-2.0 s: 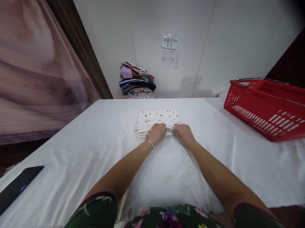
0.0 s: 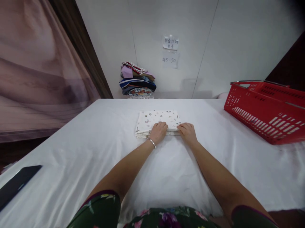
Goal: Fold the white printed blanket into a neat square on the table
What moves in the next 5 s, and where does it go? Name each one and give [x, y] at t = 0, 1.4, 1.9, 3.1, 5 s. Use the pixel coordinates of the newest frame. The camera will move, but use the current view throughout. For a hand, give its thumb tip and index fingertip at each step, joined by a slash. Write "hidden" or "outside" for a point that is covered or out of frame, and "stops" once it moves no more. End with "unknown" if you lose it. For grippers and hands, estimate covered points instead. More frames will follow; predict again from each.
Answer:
left hand: [165, 130]/[167, 130] [171, 133]/[171, 130] [172, 131]/[170, 130] [162, 133]/[166, 130] [138, 139]/[146, 130]

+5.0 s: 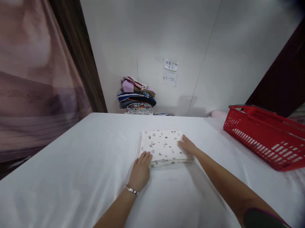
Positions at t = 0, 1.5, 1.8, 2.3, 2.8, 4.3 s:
left hand: [144, 168]/[152, 156] [141, 160]/[143, 156] [141, 159]/[142, 155] [145, 153]/[140, 148] [148, 150]/[140, 147] [147, 152]/[139, 149]

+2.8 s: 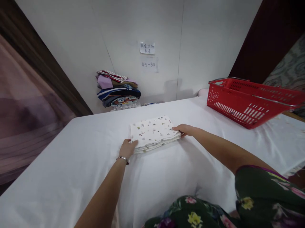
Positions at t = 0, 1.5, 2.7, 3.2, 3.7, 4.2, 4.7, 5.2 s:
right hand: [172, 129]/[175, 132] [172, 128]/[172, 129] [169, 124]/[170, 126] [172, 131]/[173, 131] [171, 128]/[171, 129] [170, 129]/[170, 131] [170, 128]/[170, 132] [175, 130]/[175, 133]

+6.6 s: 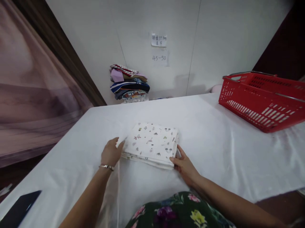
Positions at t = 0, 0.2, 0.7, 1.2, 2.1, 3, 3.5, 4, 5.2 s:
white printed blanket: [152, 144] [150, 145] [148, 140] [152, 127] [166, 148] [166, 149] [166, 148] [166, 147] [162, 140]
left hand: [126, 143]/[123, 139] [154, 168]/[156, 153] [153, 151]/[158, 141] [142, 129]/[145, 122] [135, 146]/[134, 146] [137, 146]/[136, 148] [139, 143]/[136, 143] [137, 144]/[137, 144] [137, 141]/[137, 143]
right hand: [170, 158]/[176, 144] [170, 159]/[176, 144] [178, 149]/[182, 134] [171, 131]/[171, 118] [150, 124]/[148, 119] [146, 134]/[144, 135] [145, 133]/[142, 134] [149, 129]/[148, 122] [169, 170]/[167, 149]

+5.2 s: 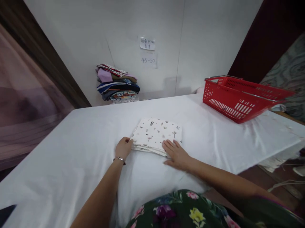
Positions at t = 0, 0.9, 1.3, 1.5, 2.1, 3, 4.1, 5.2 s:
left hand: [131, 140]/[131, 141] [152, 140]/[148, 133] [158, 148]/[157, 141] [167, 155]/[170, 149] [177, 152]/[177, 151] [176, 153]/[175, 152] [131, 142]/[137, 140] [131, 149]/[136, 143]
right hand: [164, 162]/[161, 143] [172, 128]/[175, 121] [183, 135]/[182, 134] [185, 152]/[183, 151] [178, 158]/[180, 153] [179, 156]/[180, 156] [176, 156]/[176, 156] [175, 157]/[170, 151]

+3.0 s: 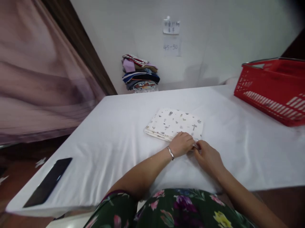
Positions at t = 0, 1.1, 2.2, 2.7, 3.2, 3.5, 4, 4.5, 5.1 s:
left hand: [193, 145]/[192, 144] [148, 128]/[154, 126] [148, 134]/[153, 129] [148, 129]/[153, 126] [149, 128]/[154, 127] [151, 131]/[155, 131] [151, 135]/[153, 130] [164, 127]/[160, 119] [164, 127]/[160, 119]
right hand: [196, 149]/[197, 148] [192, 148]/[193, 148] [191, 148]/[186, 142] [192, 148]/[186, 141] [196, 139]/[191, 135] [195, 148]/[188, 143] [193, 152]/[188, 145] [181, 129]/[184, 121] [162, 117]/[164, 110]

